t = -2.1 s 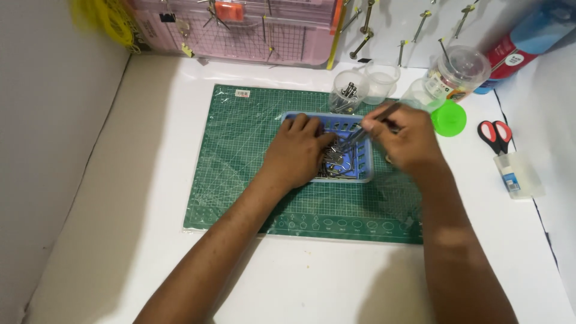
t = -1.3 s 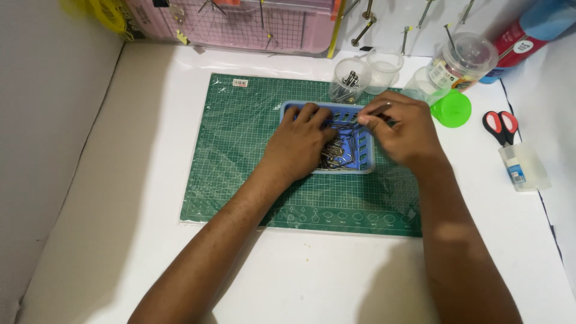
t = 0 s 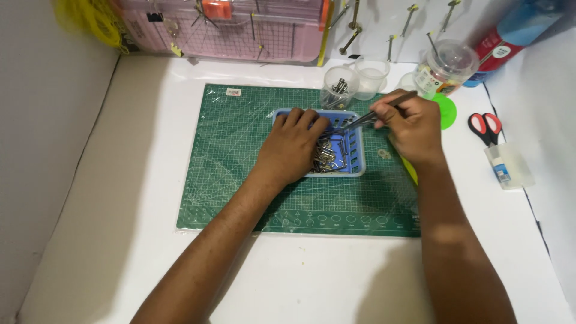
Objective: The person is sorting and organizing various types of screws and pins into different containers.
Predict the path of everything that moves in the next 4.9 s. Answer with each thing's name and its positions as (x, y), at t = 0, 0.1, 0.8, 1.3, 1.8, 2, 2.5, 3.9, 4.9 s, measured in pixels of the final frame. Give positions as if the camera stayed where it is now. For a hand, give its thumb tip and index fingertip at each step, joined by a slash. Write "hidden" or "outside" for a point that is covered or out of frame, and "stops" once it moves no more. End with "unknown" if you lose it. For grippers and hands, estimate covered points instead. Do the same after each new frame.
metal tweezers: (376, 113) (396, 107) (367, 122) (363, 126) (364, 126) (364, 126) (367, 122) (359, 147) (331, 113)
left hand: (312, 141)/(324, 122) (313, 143)/(324, 123) (312, 145)/(321, 132) (315, 147)/(321, 132) (314, 145)/(322, 133) (314, 146)/(321, 132) (314, 145)/(322, 131) (312, 142)/(321, 125) (305, 132)/(308, 118)
right hand: (377, 105)/(374, 107) (400, 98)/(395, 102) (362, 123)/(363, 122) (355, 117)/(367, 123) (356, 120)/(364, 121) (356, 119)/(367, 121) (359, 117)/(362, 120) (349, 151)/(356, 142) (325, 120)/(328, 113)

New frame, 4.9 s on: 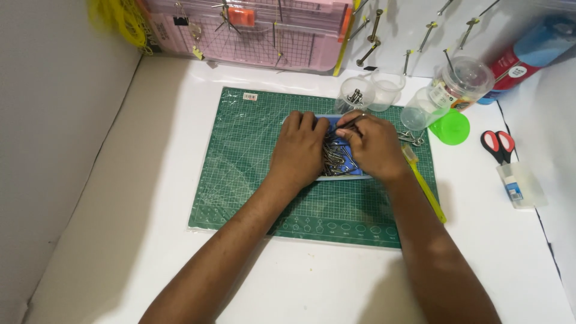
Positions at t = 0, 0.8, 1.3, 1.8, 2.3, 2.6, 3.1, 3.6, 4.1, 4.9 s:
metal tweezers: (346, 125) (366, 118) (445, 145) (440, 128) (358, 141) (357, 142) (366, 139) (366, 138) (414, 129) (449, 120)
thin silver ring washer: hidden (336, 130) (391, 175) stops
left hand: (318, 142)/(322, 128) (329, 147)/(327, 133) (323, 144)/(329, 131) (321, 145)/(326, 130) (319, 141)/(325, 126) (320, 143)/(327, 128) (321, 147)/(326, 130) (320, 146)/(324, 132) (322, 149)/(326, 135) (324, 151)/(327, 136)
right hand: (339, 131)/(342, 125) (364, 118)/(362, 114) (436, 148)/(434, 145) (420, 134)/(426, 123) (356, 146)/(360, 138) (357, 145)/(360, 141) (361, 141)/(364, 137) (359, 138)/(365, 135) (400, 127)/(404, 126) (432, 127)/(436, 122)

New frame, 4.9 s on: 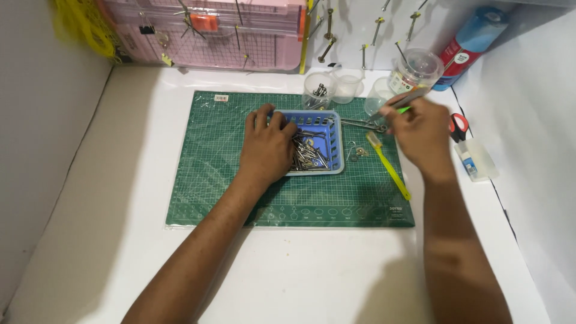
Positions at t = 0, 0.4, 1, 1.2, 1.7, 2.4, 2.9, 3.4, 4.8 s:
metal tweezers: (396, 104) (330, 132) (324, 133) (322, 129) (325, 128) (343, 119) (377, 123) (381, 107) (334, 135)
small metal washer: hidden hidden hidden hidden hidden (317, 139) (358, 151) (357, 149) hidden
right hand: (382, 112)/(385, 107) (322, 134)/(327, 130) (319, 138)/(322, 131) (318, 132)/(321, 128) (321, 132)/(324, 127) (335, 126)/(335, 122) (372, 126)/(373, 125) (369, 117)/(369, 112) (328, 143)/(337, 144)

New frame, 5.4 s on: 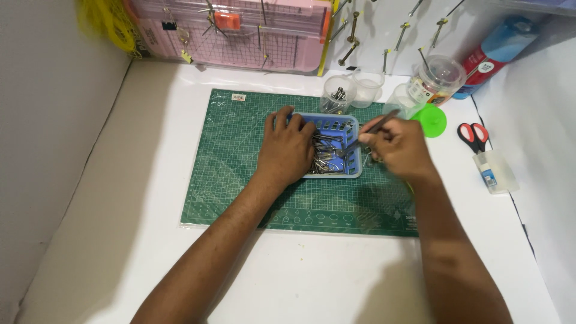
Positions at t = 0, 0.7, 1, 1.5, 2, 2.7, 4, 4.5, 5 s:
metal tweezers: (370, 132) (398, 135) (405, 118) (352, 142) (354, 143) (355, 138) (355, 141) stops
right hand: (362, 139)/(362, 136) (393, 139)/(395, 133) (387, 128)/(389, 122) (345, 150)/(346, 143) (349, 147)/(351, 142) (348, 144)/(352, 140) (347, 147)/(349, 141) stops

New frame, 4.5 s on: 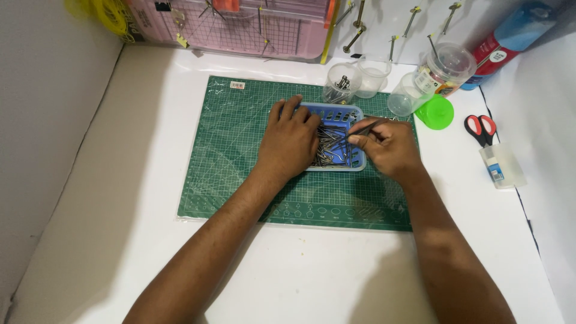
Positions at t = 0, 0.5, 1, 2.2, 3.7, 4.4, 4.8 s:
metal tweezers: (356, 134) (357, 134) (361, 131) (364, 129) (355, 129) (345, 136) (379, 120)
right hand: (351, 140)/(351, 135) (351, 140)/(352, 135) (352, 138)/(352, 133) (357, 135)/(356, 131) (346, 139)/(345, 134) (339, 143)/(343, 136) (374, 128)/(371, 122)

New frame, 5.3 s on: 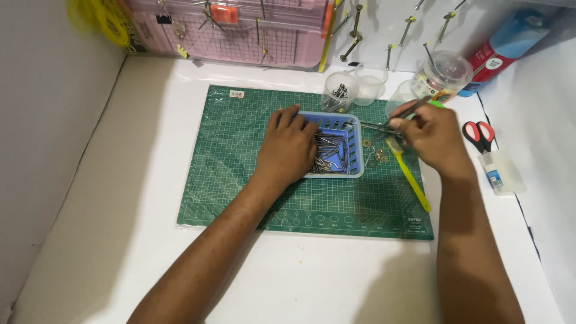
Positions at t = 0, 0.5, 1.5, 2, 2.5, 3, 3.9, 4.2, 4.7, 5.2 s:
metal tweezers: (408, 112) (352, 139) (439, 108) (397, 119) (348, 142) (350, 142) (358, 134) (347, 142) (386, 123) (405, 149)
right hand: (394, 124)/(394, 118) (344, 148)/(347, 142) (428, 109)/(429, 106) (385, 123)/(386, 117) (341, 148)/(345, 141) (345, 145)/(348, 140) (349, 140)/(352, 136) (338, 148)/(343, 144) (373, 127)/(374, 126) (397, 148)/(400, 146)

